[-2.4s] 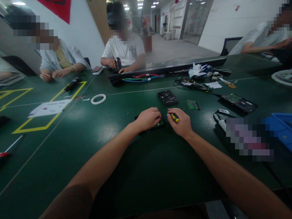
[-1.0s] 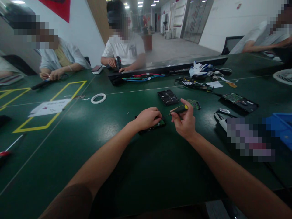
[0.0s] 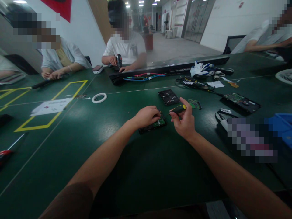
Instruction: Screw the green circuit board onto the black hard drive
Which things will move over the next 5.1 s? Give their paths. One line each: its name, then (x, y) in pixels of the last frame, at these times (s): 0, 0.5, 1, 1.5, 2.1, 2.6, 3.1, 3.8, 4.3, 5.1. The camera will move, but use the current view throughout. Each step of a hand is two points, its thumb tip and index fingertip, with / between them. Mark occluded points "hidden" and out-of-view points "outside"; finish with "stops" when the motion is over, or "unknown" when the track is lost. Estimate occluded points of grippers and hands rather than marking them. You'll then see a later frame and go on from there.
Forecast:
yellow and black screwdriver: (179, 109) (168, 102) (167, 101) (170, 102) (169, 103) (170, 101) (170, 103) (173, 103) (173, 102) (171, 105)
left hand: (160, 117)/(160, 117) (173, 104)/(171, 94) (173, 102)/(169, 98) (155, 127)/(156, 118) stops
right hand: (170, 114)/(180, 98) (164, 110)/(170, 90) (165, 111)/(172, 89) (168, 110)/(172, 91) (169, 110)/(171, 94) (170, 108)/(173, 93) (168, 108)/(171, 95) (171, 110)/(174, 96) (170, 109)/(174, 95) (168, 109)/(172, 96)

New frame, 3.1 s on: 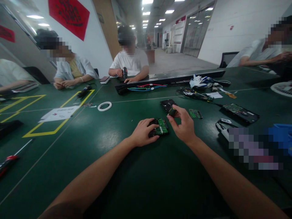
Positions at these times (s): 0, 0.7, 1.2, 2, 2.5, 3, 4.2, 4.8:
left hand: (158, 137)/(159, 126) (158, 137)/(159, 126) (158, 137)/(159, 126) (158, 137)/(159, 126) (158, 136)/(159, 126) (154, 129)/(158, 126) (158, 136)/(159, 126) (158, 136)/(159, 126)

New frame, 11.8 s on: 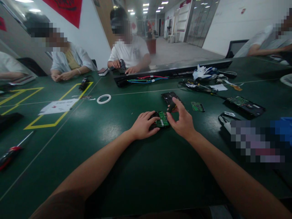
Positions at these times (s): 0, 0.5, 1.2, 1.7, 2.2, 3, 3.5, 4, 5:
right hand: (169, 114)/(174, 98) (170, 112)/(175, 98) (171, 113)/(179, 96) (169, 114)/(176, 98) (170, 114)/(176, 97) (171, 113)/(175, 98) (171, 113)/(175, 98) (170, 114)/(173, 98) (167, 111)/(167, 97)

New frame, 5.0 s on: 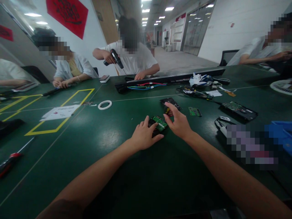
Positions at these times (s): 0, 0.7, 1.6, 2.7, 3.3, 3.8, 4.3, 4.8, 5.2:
yellow and black screwdriver: (167, 111) (165, 109) (162, 102) (161, 101) (162, 104) stops
black hard drive with green circuit board: (155, 127) (161, 133) (162, 130) stops
left hand: (163, 136)/(158, 123) (156, 151)/(162, 132) (166, 104)/(164, 98) (163, 101)/(166, 96) (166, 100)/(168, 97) (167, 100)/(165, 99) (166, 100)/(166, 101) (163, 99)/(164, 99) (166, 96)/(166, 98)
right hand: (166, 116)/(165, 102) (163, 114)/(162, 100) (164, 111)/(167, 94) (169, 127)/(166, 123) stops

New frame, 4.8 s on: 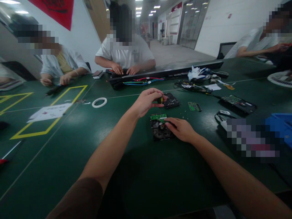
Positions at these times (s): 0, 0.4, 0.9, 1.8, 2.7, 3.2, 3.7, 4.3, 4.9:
left hand: (162, 94)/(163, 94) (165, 91)/(165, 93) (166, 93)/(164, 94) (165, 94)/(168, 93) (169, 99)/(165, 96) (167, 96)/(165, 95) (165, 94)/(168, 92) (168, 98)/(164, 96) (166, 95)/(168, 93)
right hand: (167, 123)/(164, 119) (167, 123)/(164, 120) (167, 123)/(164, 120) (167, 124)/(164, 120) (167, 124)/(163, 121) (167, 124)/(163, 121) (167, 124)/(163, 121) (166, 126)/(163, 121) (168, 143)/(163, 120)

